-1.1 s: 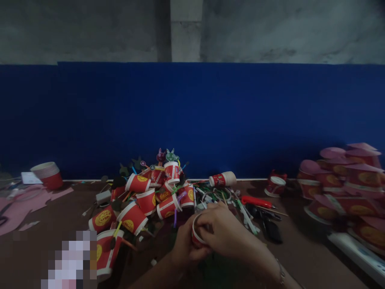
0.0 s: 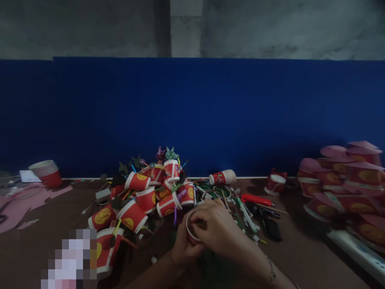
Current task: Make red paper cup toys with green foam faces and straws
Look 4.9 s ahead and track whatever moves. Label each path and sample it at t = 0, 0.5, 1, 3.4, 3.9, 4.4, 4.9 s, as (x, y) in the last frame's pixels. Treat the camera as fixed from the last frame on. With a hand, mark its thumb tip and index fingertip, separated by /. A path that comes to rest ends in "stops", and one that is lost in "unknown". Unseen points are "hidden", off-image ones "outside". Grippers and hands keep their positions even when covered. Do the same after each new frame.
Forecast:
red paper cup with yellow and blue straws: (194, 227) (192, 226) (196, 228) (195, 216) (195, 213) (190, 214) (187, 215)
left hand: (207, 245)/(199, 210) (206, 244)/(197, 210) (210, 247)/(203, 217) (207, 229)/(197, 211) unknown
right hand: (195, 222)/(192, 228) (192, 219)/(188, 228) (198, 221)/(196, 230) (191, 222)/(191, 225) (187, 248)/(191, 258) (207, 260)/(202, 268) (204, 245)/(205, 254)

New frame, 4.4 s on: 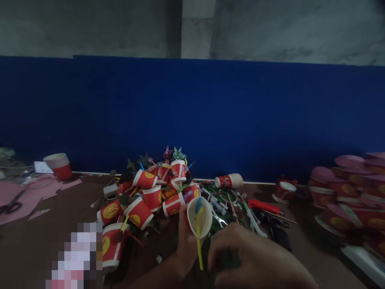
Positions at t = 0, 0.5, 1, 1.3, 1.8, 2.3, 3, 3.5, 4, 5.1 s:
red paper cup with yellow and blue straws: (198, 216) (193, 217) (205, 223) (204, 222) (206, 224) stops
right hand: (216, 264)/(211, 272) (212, 249)/(212, 258) (216, 213)/(219, 227) (211, 213)/(208, 216) (210, 211)/(214, 223) (206, 207)/(206, 212) (213, 210)/(209, 217) (214, 209)/(210, 215) (214, 207)/(209, 213) (214, 208)/(212, 215)

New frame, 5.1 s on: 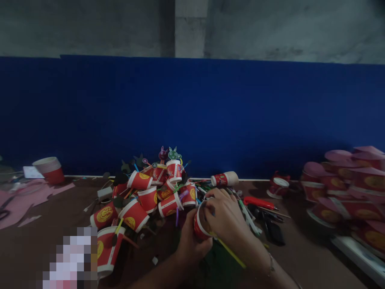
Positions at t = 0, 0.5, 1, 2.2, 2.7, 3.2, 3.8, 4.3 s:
red paper cup with yellow and blue straws: (203, 223) (204, 228) (195, 219) (196, 217) (191, 213) (196, 220) (204, 224) (203, 224)
left hand: (211, 239)/(202, 209) (214, 243)/(203, 213) (212, 231)/(205, 217) (209, 225)/(199, 206) unknown
right hand: (209, 207)/(207, 214) (201, 204)/(205, 210) (200, 197)/(203, 203) (207, 223)/(191, 213) (191, 244)/(184, 245) (212, 228)/(198, 222) (206, 207)/(202, 210) (206, 211)/(203, 215)

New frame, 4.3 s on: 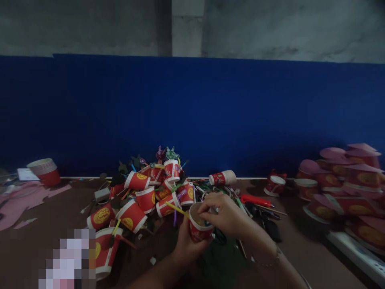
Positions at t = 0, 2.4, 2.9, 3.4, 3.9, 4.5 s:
right hand: (203, 210)/(200, 215) (194, 210)/(191, 195) (219, 195)/(218, 195) (216, 197)/(222, 209) (208, 215)/(210, 204) (213, 207)/(211, 207)

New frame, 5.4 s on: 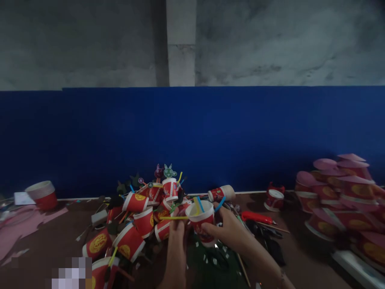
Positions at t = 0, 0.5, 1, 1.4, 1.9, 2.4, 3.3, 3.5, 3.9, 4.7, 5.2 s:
red paper cup with yellow and blue straws: (203, 222) (199, 223) (196, 226) (199, 229) (187, 221) (187, 220) (194, 218) (193, 218) (196, 230) (199, 253) (195, 262)
right hand: (205, 223)/(199, 209) (200, 235)/(195, 214) (198, 247)/(197, 204) (201, 251)/(200, 203) (201, 245)/(200, 250) (208, 239)/(200, 232) (192, 230)/(193, 215) (193, 229)/(195, 211) (197, 223)/(201, 199) (199, 249)/(205, 215) (221, 243)/(216, 234)

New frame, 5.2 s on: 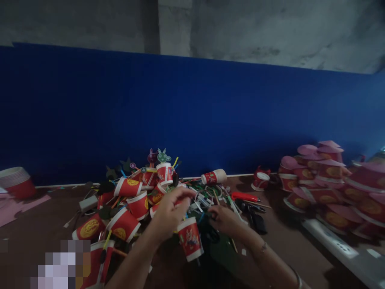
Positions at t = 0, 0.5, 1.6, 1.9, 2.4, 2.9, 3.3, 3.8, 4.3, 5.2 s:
red paper cup with yellow and blue straws: (190, 238) (181, 231) (181, 231) (176, 238) (185, 225) (140, 240) (157, 258) stops
left hand: (191, 199)/(197, 196) (220, 288)/(214, 257) (206, 288)/(208, 258) outside/(213, 263) outside/(214, 259) outside/(213, 258) outside/(211, 253) outside/(205, 250) (211, 277)/(209, 250) (212, 276)/(200, 247)
right hand: (214, 220)/(209, 213) (221, 216)/(216, 208) (207, 240)/(204, 232) (199, 234)/(190, 228) (197, 221)/(199, 226) (156, 220)/(152, 217) (206, 230)/(203, 231) (206, 221)/(206, 224) (207, 222)/(203, 225) (206, 235)/(202, 232)

